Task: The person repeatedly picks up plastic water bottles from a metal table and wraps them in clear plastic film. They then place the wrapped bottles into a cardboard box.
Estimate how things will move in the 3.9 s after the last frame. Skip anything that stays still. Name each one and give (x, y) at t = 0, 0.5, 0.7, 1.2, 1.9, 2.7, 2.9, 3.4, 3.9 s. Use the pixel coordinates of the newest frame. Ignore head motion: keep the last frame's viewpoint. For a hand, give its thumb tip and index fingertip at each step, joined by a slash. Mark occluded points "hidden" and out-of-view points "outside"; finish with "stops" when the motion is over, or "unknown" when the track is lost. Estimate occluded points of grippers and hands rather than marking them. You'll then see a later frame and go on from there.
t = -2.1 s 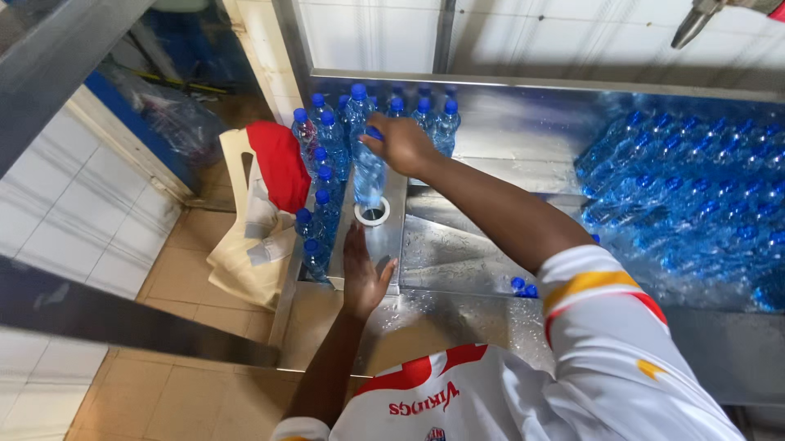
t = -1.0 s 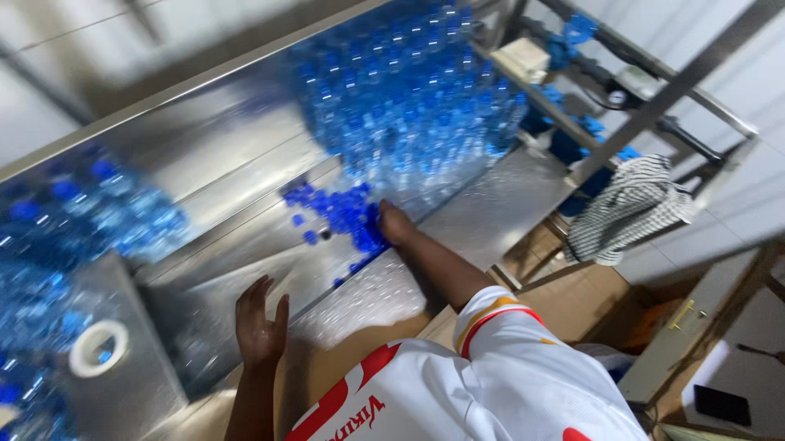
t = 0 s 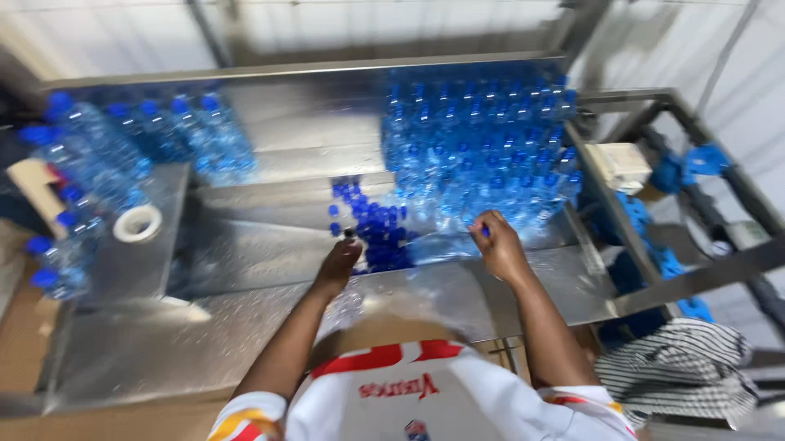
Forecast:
clear water bottle with blue cap: (444, 246) (303, 258) (264, 277) (231, 248) (174, 197) (137, 145) stops
left hand: (369, 239)/(362, 237) (253, 247)/(260, 250) (229, 274)/(260, 283) (199, 251)/(208, 249) (149, 224)/(125, 198) (192, 250)/(171, 227) (197, 252)/(166, 227) (185, 244)/(164, 226) (290, 254)/(284, 235)
right hand: (470, 230)/(478, 232) (328, 213)/(323, 227) (274, 226)/(263, 232) (245, 200)/(257, 205) (174, 155)/(198, 163) (76, 112)/(107, 82) (243, 180)/(249, 170) (387, 190)/(398, 180) (398, 166)/(408, 162)

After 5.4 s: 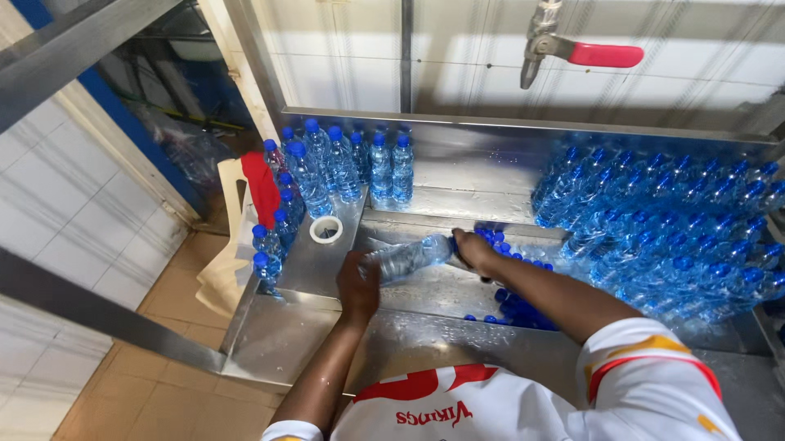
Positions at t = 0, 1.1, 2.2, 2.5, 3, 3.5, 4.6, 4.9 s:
clear water bottle with blue cap: (408, 257) (325, 183) stops
clear water bottle with blue cap: hidden hidden (656, 276) (620, 299) (450, 301) (376, 295) (289, 226) (276, 224)
left hand: (377, 262)/(372, 254) (371, 278)/(347, 245) (446, 285)/(426, 256) (481, 298)/(458, 266) (432, 294)/(416, 289) (343, 283)/(340, 292) (315, 249)/(275, 230) (306, 249)/(266, 219)
right hand: (450, 233)/(450, 258) (451, 301)/(462, 303) (668, 257)/(667, 247) (631, 271)/(636, 257) (499, 280)/(486, 271) (412, 267)/(404, 267) (371, 243)/(380, 249) (466, 297)/(475, 291)

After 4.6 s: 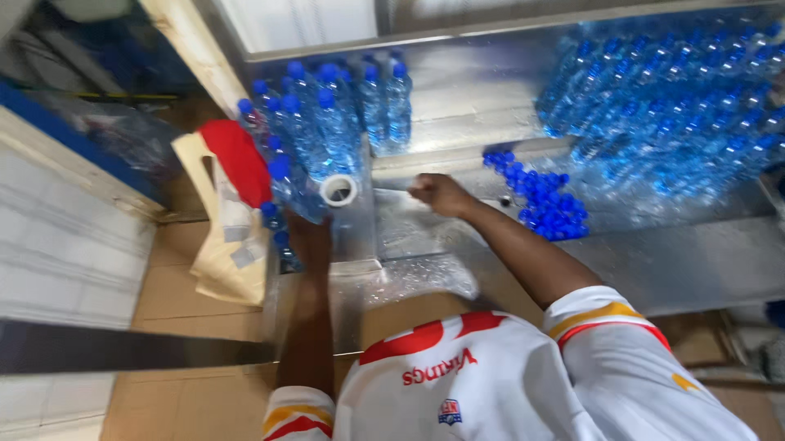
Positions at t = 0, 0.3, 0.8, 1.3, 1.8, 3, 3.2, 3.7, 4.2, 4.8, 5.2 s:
clear water bottle with blue cap: hidden hidden hidden (629, 149) (543, 202) (401, 236) (416, 252) (351, 218) (342, 195) (336, 194) (336, 194)
left hand: (333, 212)/(281, 202) (324, 215)/(271, 192) (334, 210)/(270, 214) (432, 208)/(369, 190) (484, 190)/(470, 203) (351, 236)/(360, 251) (414, 270)/(393, 254) (368, 235)/(335, 216) (368, 216)/(295, 210) (368, 216)/(301, 217) (457, 211)/(436, 187)
right hand: (400, 192)/(412, 196) (492, 224)/(499, 216) (564, 169)/(554, 184) (641, 120)/(635, 117) (579, 175)/(582, 169) (446, 191)/(457, 216) (438, 216)/(442, 237) (342, 202)/(375, 202) (332, 220)/(343, 181) (505, 235)/(513, 218) (540, 215)/(542, 202)

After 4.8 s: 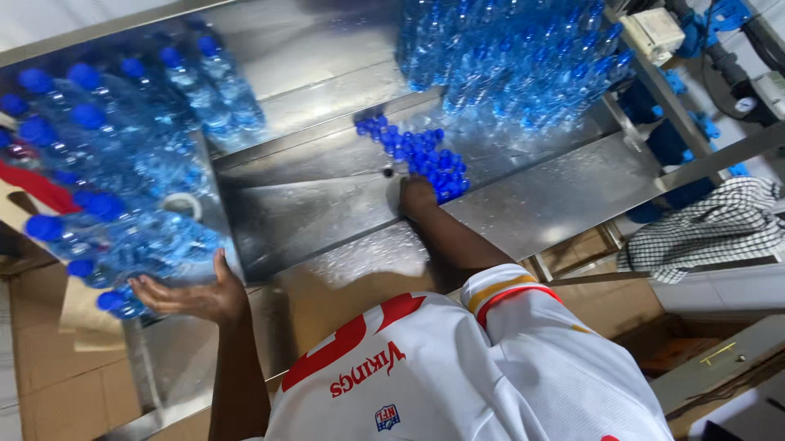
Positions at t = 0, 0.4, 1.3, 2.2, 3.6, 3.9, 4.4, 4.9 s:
clear water bottle with blue cap: hidden hidden (518, 117) (291, 259) (131, 280) (176, 243) (141, 271) (102, 303)
clear water bottle with blue cap: hidden hidden hidden hidden hidden hidden (573, 94) (547, 118)
left hand: (219, 246)/(128, 275) (335, 203)/(299, 186) (385, 192)/(356, 188) (239, 277)/(250, 270) (176, 308)/(116, 322) (238, 274)/(196, 284) (351, 203)/(330, 189) (389, 204)/(370, 189)
right hand: (399, 206)/(403, 186) (427, 179)/(426, 164) (498, 119)/(506, 117) (306, 196)/(313, 209) (383, 229)/(378, 228) (428, 198)/(427, 182) (570, 66)/(585, 53) (542, 96)/(547, 91)

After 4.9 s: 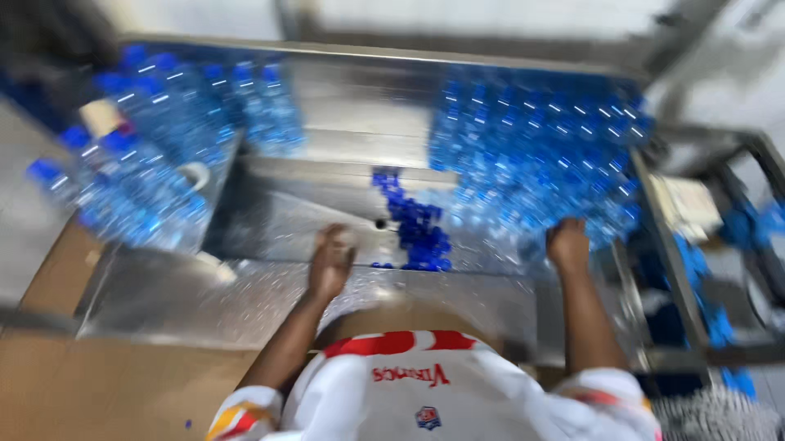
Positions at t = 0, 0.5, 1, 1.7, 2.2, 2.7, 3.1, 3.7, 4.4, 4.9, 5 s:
clear water bottle with blue cap: (159, 178) (159, 178) (159, 178) (159, 178) (159, 178) (159, 178) (159, 178) (203, 160) (184, 180) (181, 177) (175, 174)
clear water bottle with blue cap: (546, 245) (338, 251) (253, 256) (202, 257) (203, 244) (147, 215) (187, 231) (177, 259) (149, 232) (142, 229) (143, 218)
left hand: (357, 247)/(347, 227) (303, 237)/(314, 239) (229, 250)/(238, 250) (189, 252)/(201, 261) (176, 250)/(188, 252) (211, 246)/(164, 227) (204, 257)/(171, 233) (210, 289)/(187, 266) (191, 261)/(157, 239) (198, 238)/(154, 218) (203, 236)/(150, 219)
right hand: (546, 223)/(555, 221) (393, 210)/(377, 211) (299, 210)/(306, 220) (257, 225)/(263, 224) (271, 204)/(289, 230) (171, 196)/(191, 202) (215, 180)/(258, 188) (180, 181)/(207, 157) (187, 154)/(199, 156) (176, 183)/(204, 152) (173, 187)/(196, 149)

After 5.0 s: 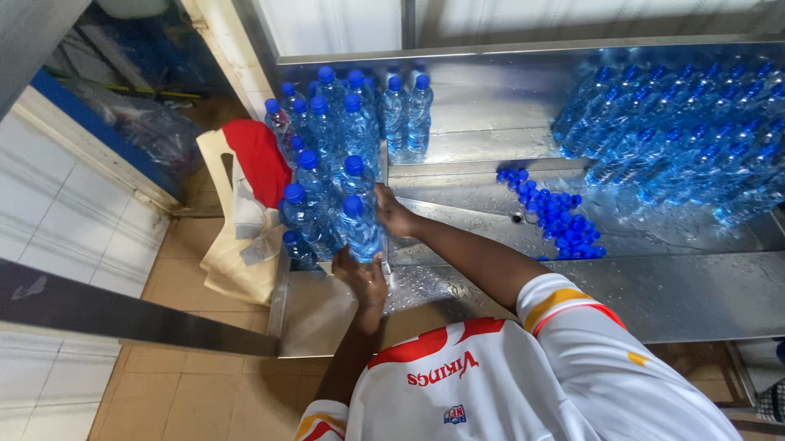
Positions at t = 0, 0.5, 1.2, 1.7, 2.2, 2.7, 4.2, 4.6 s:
clear water bottle with blue cap: hidden hidden outside outside outside (667, 220) (504, 232) (533, 228)
left hand: (385, 243)/(339, 232) (377, 231)/(329, 235) (495, 235)/(487, 233) (542, 241)/(539, 234) (541, 243)/(539, 237) (514, 242)/(504, 246) (436, 243)/(433, 241) (466, 227)/(460, 229)
right hand: (353, 200)/(358, 162) (422, 308)/(400, 302) (507, 249)/(518, 248) outside (779, 160)/(784, 152) (675, 211)/(675, 201) (510, 186)/(505, 199) (541, 199)/(531, 206)

